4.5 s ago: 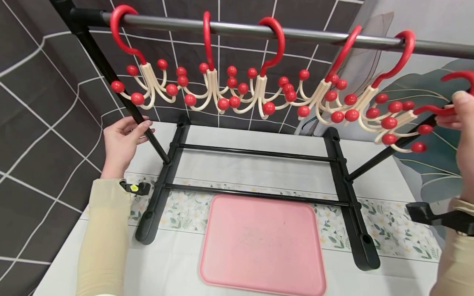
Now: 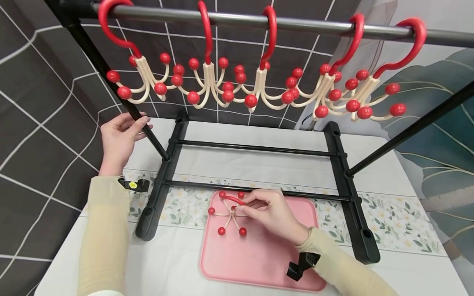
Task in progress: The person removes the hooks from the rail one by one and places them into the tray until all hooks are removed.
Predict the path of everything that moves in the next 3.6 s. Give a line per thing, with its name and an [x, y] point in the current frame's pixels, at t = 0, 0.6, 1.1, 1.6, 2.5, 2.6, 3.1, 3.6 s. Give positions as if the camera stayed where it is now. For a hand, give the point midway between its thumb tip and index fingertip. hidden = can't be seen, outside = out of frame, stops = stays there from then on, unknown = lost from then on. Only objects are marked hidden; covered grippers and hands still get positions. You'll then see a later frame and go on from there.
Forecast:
right hand: [242, 209] [246, 200] [289, 165] [358, 127] [434, 43] [429, 44] [420, 42] [421, 44]

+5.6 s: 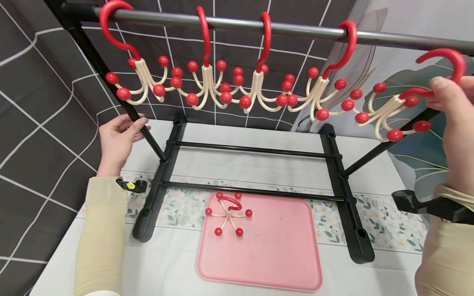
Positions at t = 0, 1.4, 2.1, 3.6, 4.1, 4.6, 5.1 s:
red and cream multi-prong hook: [392, 105] [312, 160] [292, 177] [265, 211] [261, 215] stops
right hand: [445, 79] [336, 150] [317, 170] [281, 208] [275, 212] [274, 212] [279, 203]

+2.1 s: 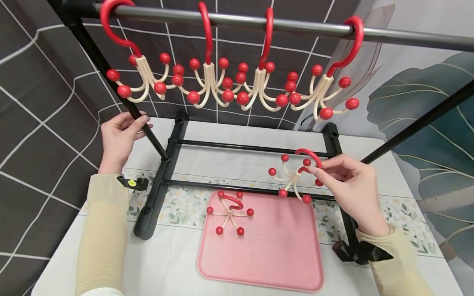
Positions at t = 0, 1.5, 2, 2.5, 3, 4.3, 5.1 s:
red and cream multi-prong hook: [295, 177] [267, 210] [262, 215] stops
right hand: [320, 170] [282, 208] [276, 212] [276, 212] [281, 203] [385, 66] [360, 45]

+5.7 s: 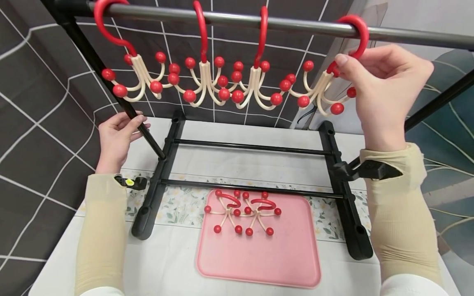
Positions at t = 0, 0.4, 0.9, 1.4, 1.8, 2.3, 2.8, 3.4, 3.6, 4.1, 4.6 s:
red and cream multi-prong hook: [324, 81] [328, 83] [346, 73] [362, 73] [355, 88] [335, 122] [314, 158] [301, 186] [298, 193] [295, 208] [290, 213]
right hand: [354, 50] [359, 50] [386, 38] [410, 37] [398, 58] [368, 103] [338, 149] [321, 180] [318, 188] [313, 203] [307, 210]

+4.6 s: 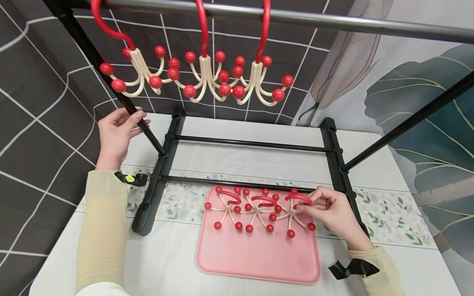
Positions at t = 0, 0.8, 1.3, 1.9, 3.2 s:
right hand: [308, 208] [309, 209] [317, 189] [331, 138] unknown

